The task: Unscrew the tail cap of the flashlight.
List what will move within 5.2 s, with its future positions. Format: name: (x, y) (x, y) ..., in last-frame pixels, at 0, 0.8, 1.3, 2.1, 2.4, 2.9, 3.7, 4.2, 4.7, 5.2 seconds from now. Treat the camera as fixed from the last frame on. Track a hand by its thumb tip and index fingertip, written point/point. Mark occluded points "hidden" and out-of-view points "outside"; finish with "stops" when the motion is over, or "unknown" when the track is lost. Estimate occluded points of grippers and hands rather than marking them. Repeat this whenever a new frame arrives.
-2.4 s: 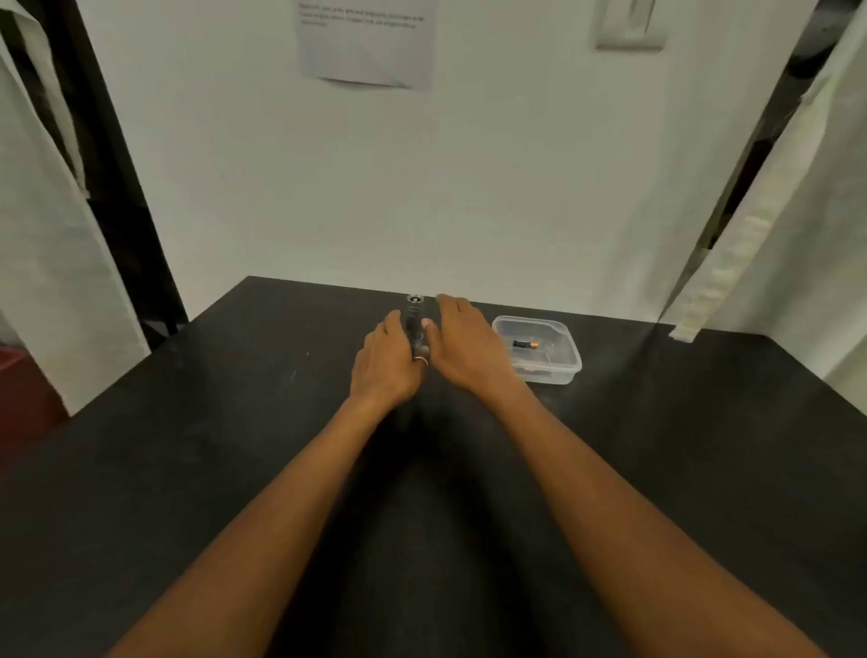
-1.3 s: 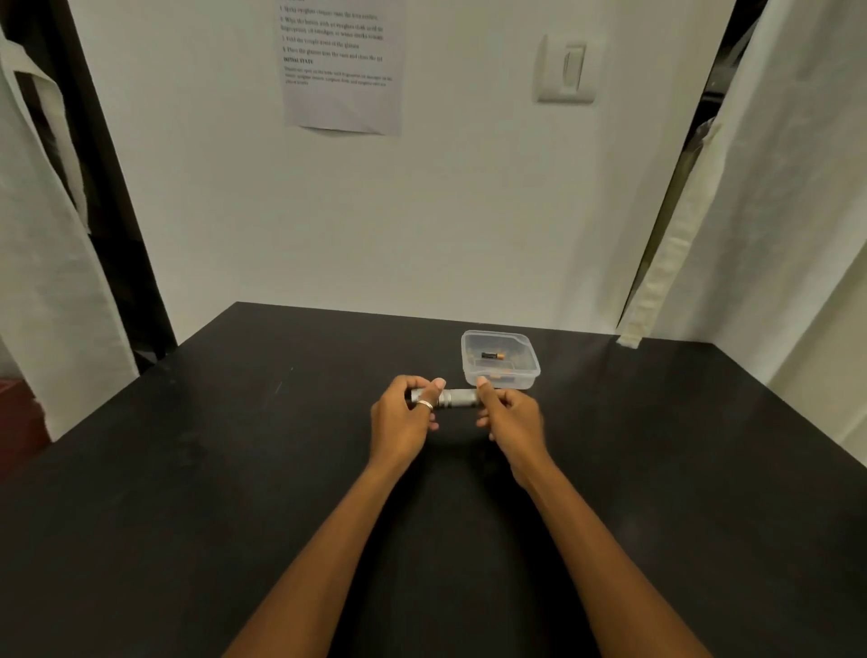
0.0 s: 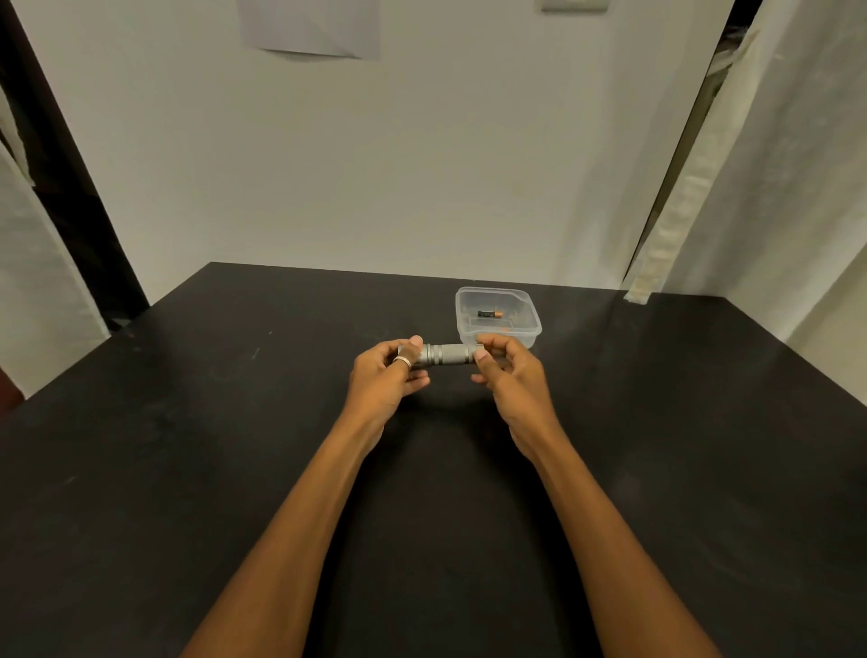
right hand: (480, 349)/(475, 340) (480, 344)/(471, 358) (480, 349)/(472, 359) (483, 346)/(479, 351) (479, 353)/(483, 342) (480, 350)/(481, 345) stops

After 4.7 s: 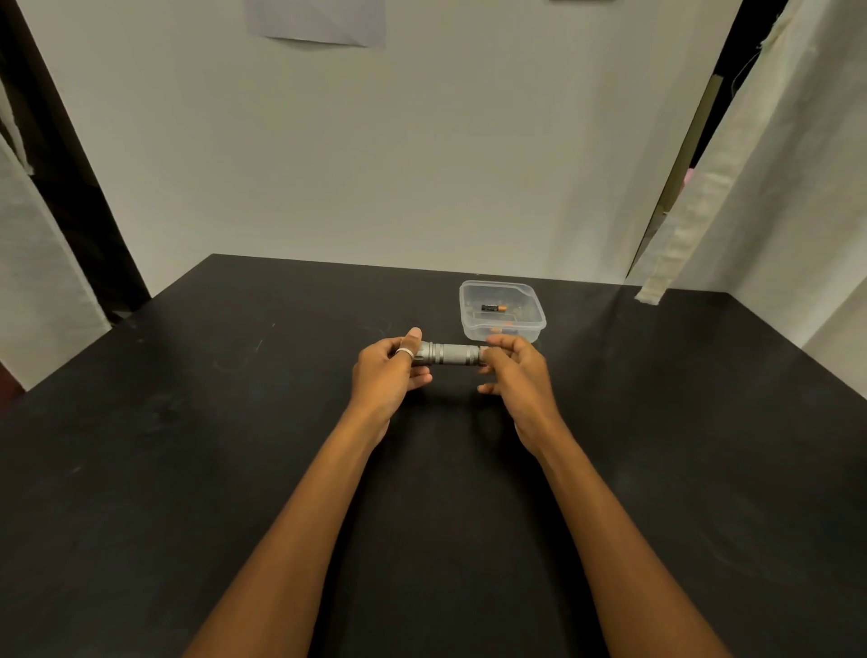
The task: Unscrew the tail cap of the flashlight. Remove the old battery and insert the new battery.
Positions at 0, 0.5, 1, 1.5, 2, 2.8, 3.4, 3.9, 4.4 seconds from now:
silver flashlight body: (442, 353) (441, 355) (442, 355) (440, 352) (437, 349) (437, 347) (429, 330) (431, 330) (431, 351)
silver tail cap: (485, 355) (486, 356) (487, 358) (487, 355) (510, 369) hidden hidden hidden hidden
left hand: (414, 330)/(420, 342) (414, 331)/(421, 342) (414, 331)/(422, 345) (412, 331)/(420, 342) (408, 329)/(417, 340) (407, 327)/(416, 341) (416, 318)/(404, 303) (428, 328)/(406, 294) (438, 369)/(433, 335)
right hand: (487, 348)/(486, 341) (486, 344)/(485, 344) (489, 342)/(485, 349) (491, 355)/(485, 340) (501, 376)/(506, 364) (491, 343)/(496, 327) (458, 363)/(458, 345) (469, 353)/(465, 343) (470, 352)/(467, 344)

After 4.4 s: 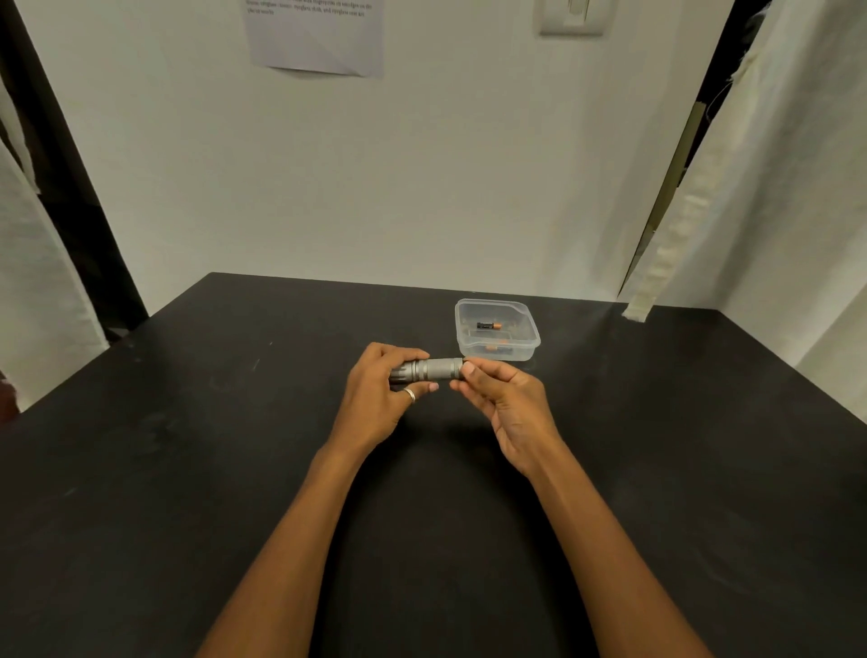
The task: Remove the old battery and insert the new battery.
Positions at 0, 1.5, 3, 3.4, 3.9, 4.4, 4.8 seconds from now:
silver flashlight body: (427, 369) (409, 363) (408, 354) stops
black battery holder: hidden (494, 348) (459, 366) stops
black and copper battery: hidden hidden hidden (464, 372) (468, 372) (545, 386) (525, 393)
orange and silver battery: hidden (491, 345) (452, 365) hidden hidden hidden hidden
left hand: (434, 387)/(429, 353) (445, 378)/(394, 345) (445, 366)/(469, 367) (453, 371)/(471, 373) (453, 368)/(474, 375) (452, 368)/(466, 376) (452, 368)/(467, 376)
right hand: (466, 370)/(462, 362) (510, 348)/(509, 343) (448, 389)/(469, 353) (450, 394)/(472, 363) (471, 369)/(480, 360) (547, 368)/(553, 363) (527, 385)/(526, 383)

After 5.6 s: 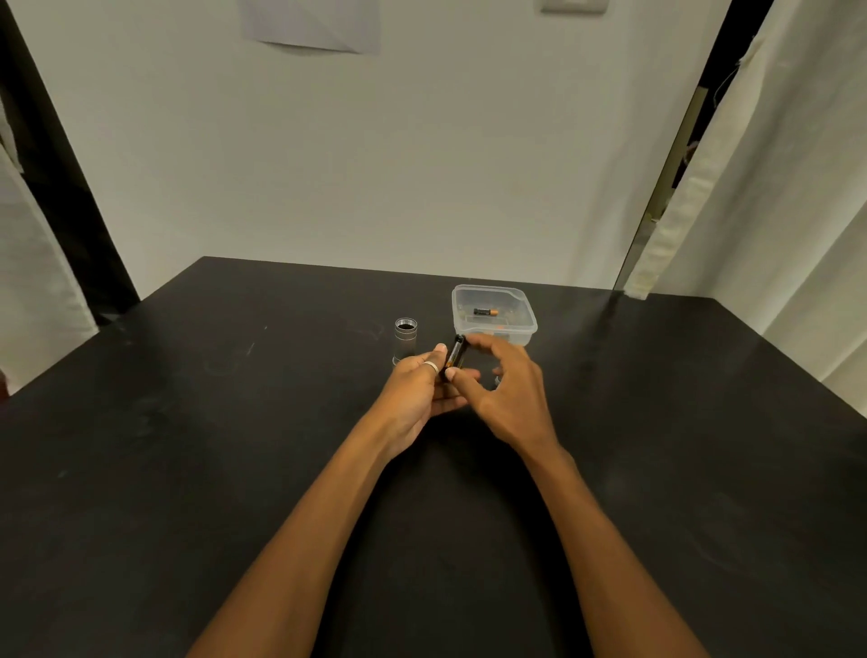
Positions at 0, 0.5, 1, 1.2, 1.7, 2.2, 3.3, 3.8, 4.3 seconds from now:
yellow and silver battery: (458, 357) (458, 356) (458, 357) (458, 358) (455, 358) (458, 360) (525, 345) (525, 373) hidden
right hand: (453, 372)/(467, 336) (448, 375)/(465, 342) (447, 376)/(466, 346) (446, 377)/(467, 350) (445, 375)/(464, 349) (456, 378)/(464, 347) (541, 332)/(531, 329) (529, 372)/(524, 373) (526, 343)/(523, 343)

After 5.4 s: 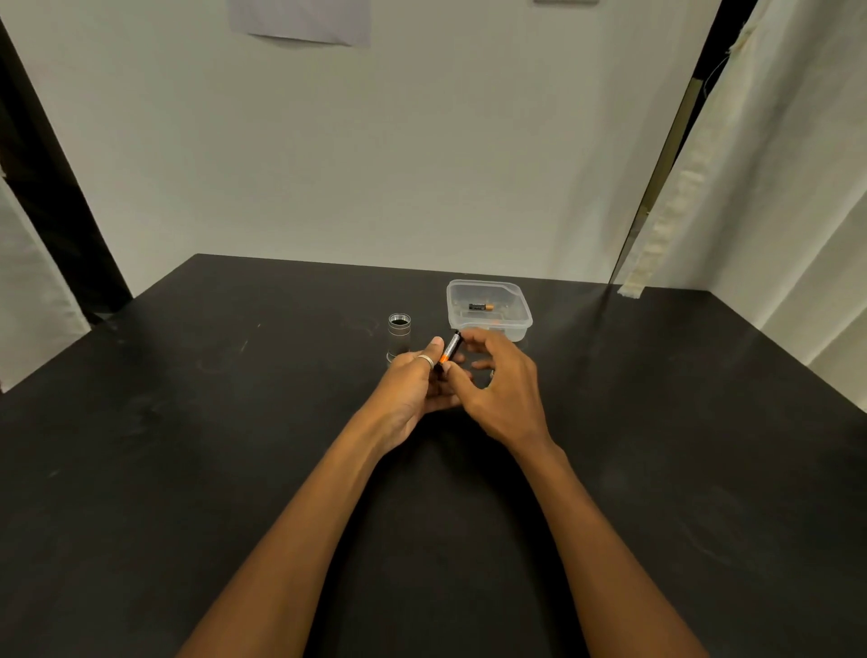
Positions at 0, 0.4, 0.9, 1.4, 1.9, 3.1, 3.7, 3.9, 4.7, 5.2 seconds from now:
orange and silver battery: (450, 349) (456, 354) (447, 365) (460, 346) (542, 349) (524, 373) stops
right hand: (447, 365)/(459, 332) (450, 371)/(466, 333) (453, 373)/(459, 342) (460, 347)/(457, 339) (545, 357)/(539, 372) (536, 374)/(526, 376) (509, 317)/(500, 313) (498, 301)/(484, 300) (489, 301)/(485, 302) (487, 331)/(480, 317)

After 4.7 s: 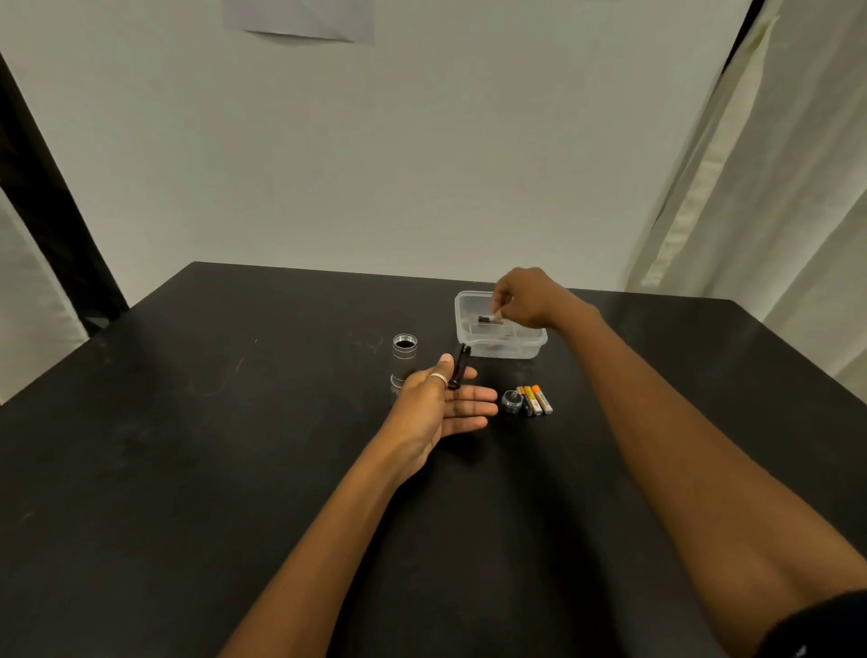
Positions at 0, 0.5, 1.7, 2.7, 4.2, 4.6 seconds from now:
black battery holder: (459, 366) (458, 367) (461, 370) (470, 372) stops
orange and silver battery: hidden (500, 366) (464, 377) (470, 372) hidden hidden
left hand: (446, 355)/(475, 375) (445, 356)/(477, 377) (454, 361)/(487, 375) (462, 357)/(491, 378) (465, 374)/(478, 371) (465, 374)/(478, 372)
right hand: (501, 315)/(496, 316) (500, 353)/(492, 338) (463, 391)/(454, 374) (466, 398)/(476, 341) (496, 315)/(490, 310) (491, 331)/(491, 329)

